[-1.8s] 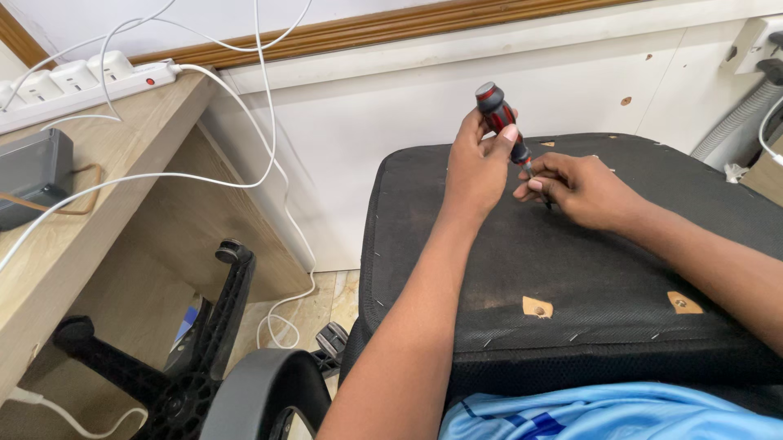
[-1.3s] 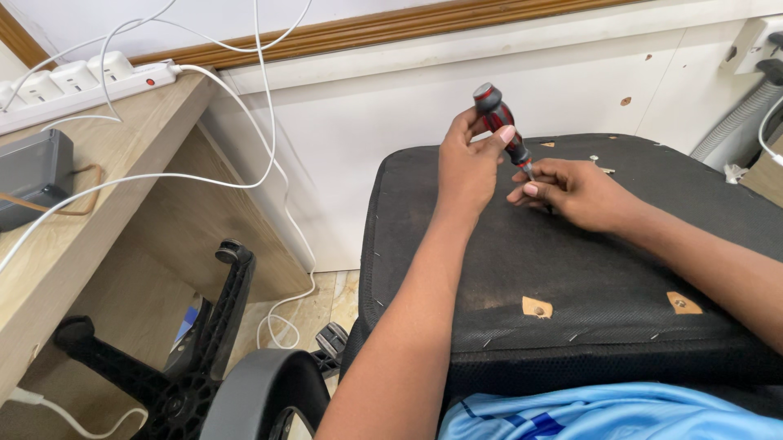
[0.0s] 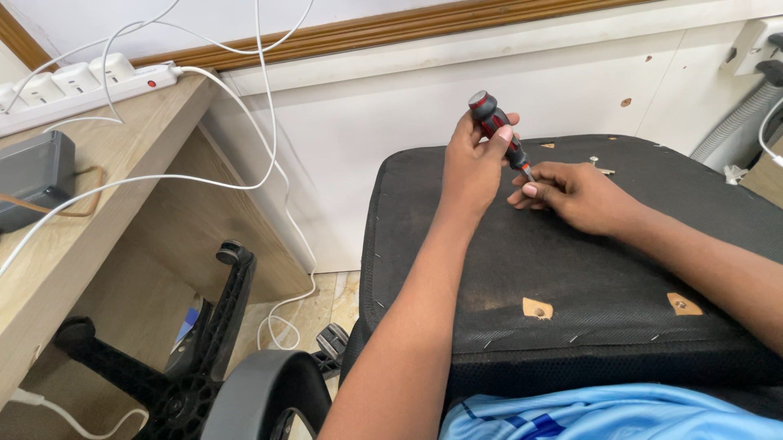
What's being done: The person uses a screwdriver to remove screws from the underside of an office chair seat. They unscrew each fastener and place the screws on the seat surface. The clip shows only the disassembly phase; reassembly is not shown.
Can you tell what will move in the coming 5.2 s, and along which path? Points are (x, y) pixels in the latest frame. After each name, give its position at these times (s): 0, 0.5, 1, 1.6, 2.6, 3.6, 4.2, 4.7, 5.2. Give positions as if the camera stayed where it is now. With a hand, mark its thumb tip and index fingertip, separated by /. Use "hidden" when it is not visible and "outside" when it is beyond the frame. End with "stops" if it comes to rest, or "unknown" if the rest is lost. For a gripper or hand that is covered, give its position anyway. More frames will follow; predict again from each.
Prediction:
red and black screwdriver: (509, 144) (508, 145) (509, 149) (505, 156) (498, 140) stops
left hand: (506, 124)/(499, 103) (509, 125)/(484, 110) (510, 132)/(480, 119) (510, 135)/(476, 115) (500, 134)/(487, 117) (498, 133)/(475, 108) (501, 129)/(488, 112) (494, 144)/(470, 130) (497, 138)/(481, 134)

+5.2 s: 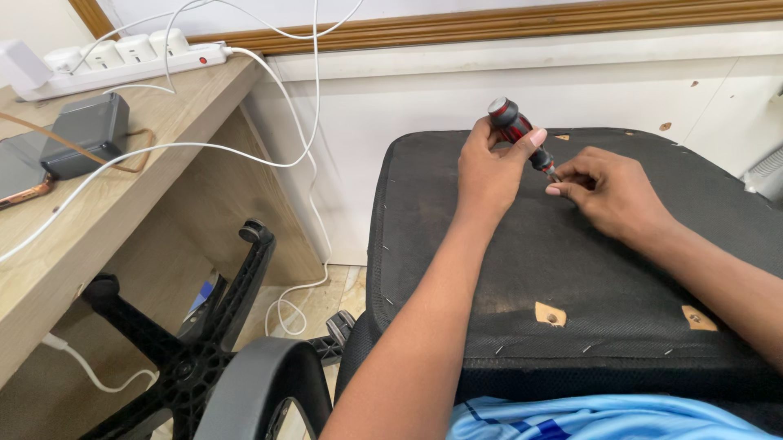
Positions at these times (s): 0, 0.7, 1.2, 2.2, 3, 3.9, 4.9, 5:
left hand: (535, 140)/(518, 135) (549, 132)/(535, 113) (552, 124)/(535, 115) (551, 146)/(524, 140) (539, 146)/(515, 137) (547, 138)/(518, 119) (546, 134)/(514, 118) (557, 126)/(533, 111)

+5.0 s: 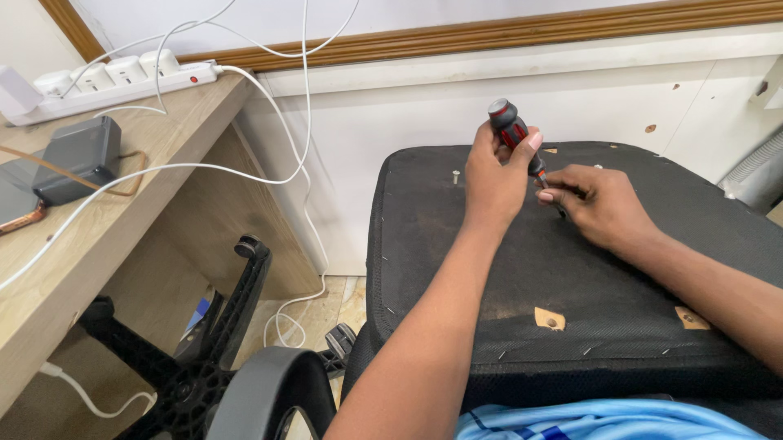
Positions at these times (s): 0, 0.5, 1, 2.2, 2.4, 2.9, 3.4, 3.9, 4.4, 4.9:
red and black screwdriver: (527, 152) (546, 137) (526, 147) (524, 158) (525, 157) (525, 156) (535, 152) (537, 153) (538, 152) (545, 149)
left hand: (539, 136)/(515, 122) (562, 119)/(527, 104) (529, 129)/(515, 109) (535, 147)/(516, 126) (545, 150)/(511, 144) (538, 150)/(517, 137) (550, 150)/(523, 137) (559, 137)/(540, 127) (556, 131)/(535, 112) (552, 136)/(531, 121)
right hand: (544, 195)/(542, 184) (552, 188)/(546, 177) (546, 196)/(552, 187) (546, 200)/(544, 188) (546, 204)/(550, 190) (545, 199)/(545, 186) (549, 201)/(550, 187) (551, 199)/(556, 184) (556, 193)/(558, 182) (558, 190)/(561, 180)

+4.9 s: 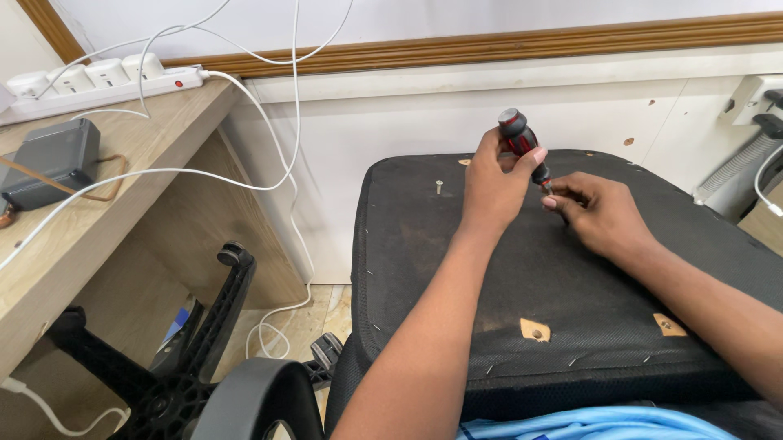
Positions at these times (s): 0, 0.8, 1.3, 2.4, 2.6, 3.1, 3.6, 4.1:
left hand: (542, 149)/(522, 133) (554, 151)/(525, 122) (560, 146)/(543, 126) (553, 156)/(525, 142) (543, 155)/(521, 132) (548, 164)/(524, 156) (551, 165)/(526, 160) (552, 158)/(526, 149)

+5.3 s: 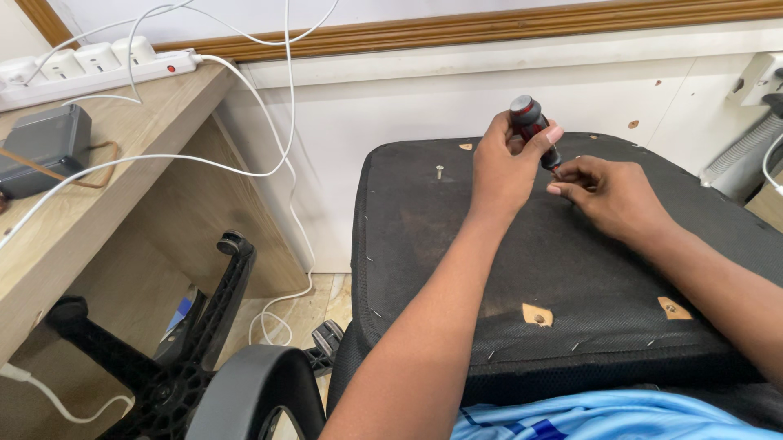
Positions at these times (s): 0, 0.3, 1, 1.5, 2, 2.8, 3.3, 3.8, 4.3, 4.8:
red and black screwdriver: (544, 148) (545, 143) (538, 146) (535, 141) (545, 133) (544, 135) (548, 134) (543, 135) (548, 131) (555, 129)
left hand: (558, 128)/(541, 121) (554, 116)/(545, 102) (553, 124)/(540, 118) (555, 127)/(537, 120) (560, 126)/(535, 104) (562, 128)/(532, 101) (563, 139)/(538, 120) (563, 129)/(531, 109) (565, 124)/(535, 87) (554, 121)/(540, 90)
right hand: (554, 189)/(559, 175) (558, 181)/(553, 171) (558, 183)/(553, 175) (547, 188)/(547, 179) (537, 194)/(544, 178) (544, 186)/(540, 177) (544, 187)/(543, 179) (544, 186)/(543, 186) (549, 178)/(538, 175) (549, 180)/(538, 176)

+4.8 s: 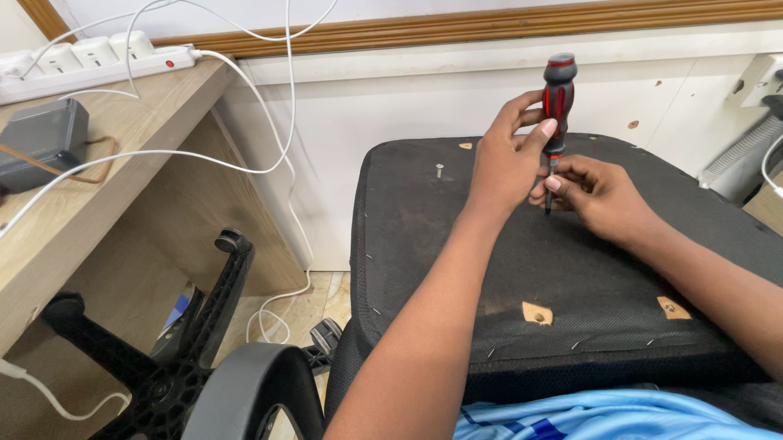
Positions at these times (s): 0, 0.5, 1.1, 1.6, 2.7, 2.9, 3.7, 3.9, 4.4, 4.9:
left hand: (555, 121)/(541, 90) (577, 128)/(552, 99) (573, 131)/(544, 115) (571, 115)/(532, 87) (558, 136)/(535, 119) (564, 119)/(548, 95) (549, 126)/(533, 108) (548, 122)/(527, 103) (567, 128)/(541, 100) (584, 131)/(560, 99)

